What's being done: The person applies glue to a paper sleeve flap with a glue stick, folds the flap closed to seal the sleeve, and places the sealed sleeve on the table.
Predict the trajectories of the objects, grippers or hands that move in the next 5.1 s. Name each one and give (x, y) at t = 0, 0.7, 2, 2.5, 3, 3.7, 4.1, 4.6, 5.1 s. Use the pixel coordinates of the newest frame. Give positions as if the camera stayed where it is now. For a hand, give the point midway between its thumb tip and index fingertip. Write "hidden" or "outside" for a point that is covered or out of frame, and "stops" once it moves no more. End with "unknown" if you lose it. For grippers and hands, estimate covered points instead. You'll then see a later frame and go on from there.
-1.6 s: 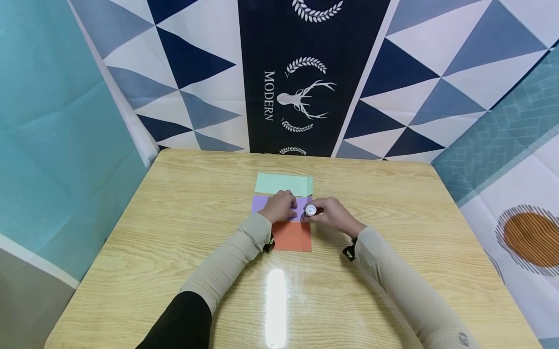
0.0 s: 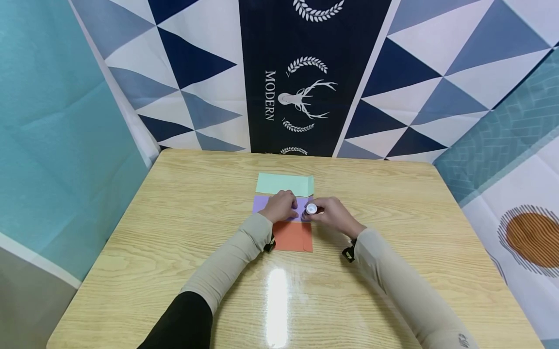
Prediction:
black and white glue stick: (310, 210) (327, 197) (340, 194) stops
left hand: (307, 213) (305, 212) (311, 207) (317, 203) (318, 204) (322, 205) (319, 207) (314, 212) (313, 212)
right hand: (314, 215) (332, 197) (345, 193) stops

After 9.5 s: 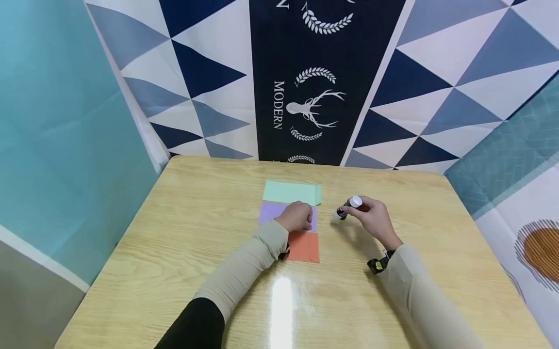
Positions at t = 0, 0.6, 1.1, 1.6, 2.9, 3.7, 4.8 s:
left hand: (319, 227) (319, 225) (318, 227) (320, 226) (315, 205) (310, 194) (313, 194)

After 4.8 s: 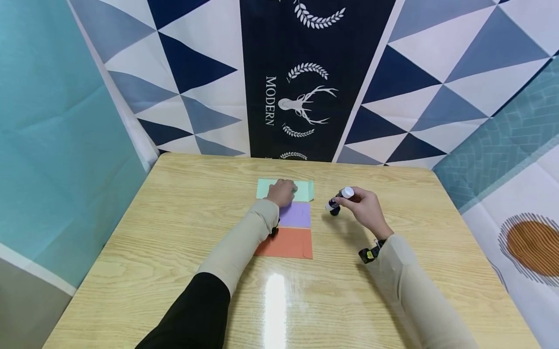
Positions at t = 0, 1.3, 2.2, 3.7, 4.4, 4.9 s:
black and white glue stick: (341, 198) (315, 176) (307, 181) (306, 179) (310, 189) (309, 175)
right hand: (346, 197) (321, 176) (312, 184) (311, 182) (316, 193) (315, 178)

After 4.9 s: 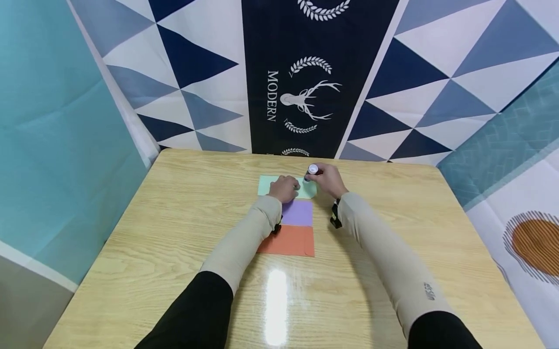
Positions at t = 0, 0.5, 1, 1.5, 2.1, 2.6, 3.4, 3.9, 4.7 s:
black and white glue stick: (311, 173) (308, 179) (317, 183) (329, 183) (342, 181) (345, 183) stops
left hand: (309, 190) (308, 190) (308, 191) (307, 192) (307, 189) (310, 188) (318, 185) stops
right hand: (317, 175) (313, 183) (321, 185) (335, 183) (347, 181) (351, 183) stops

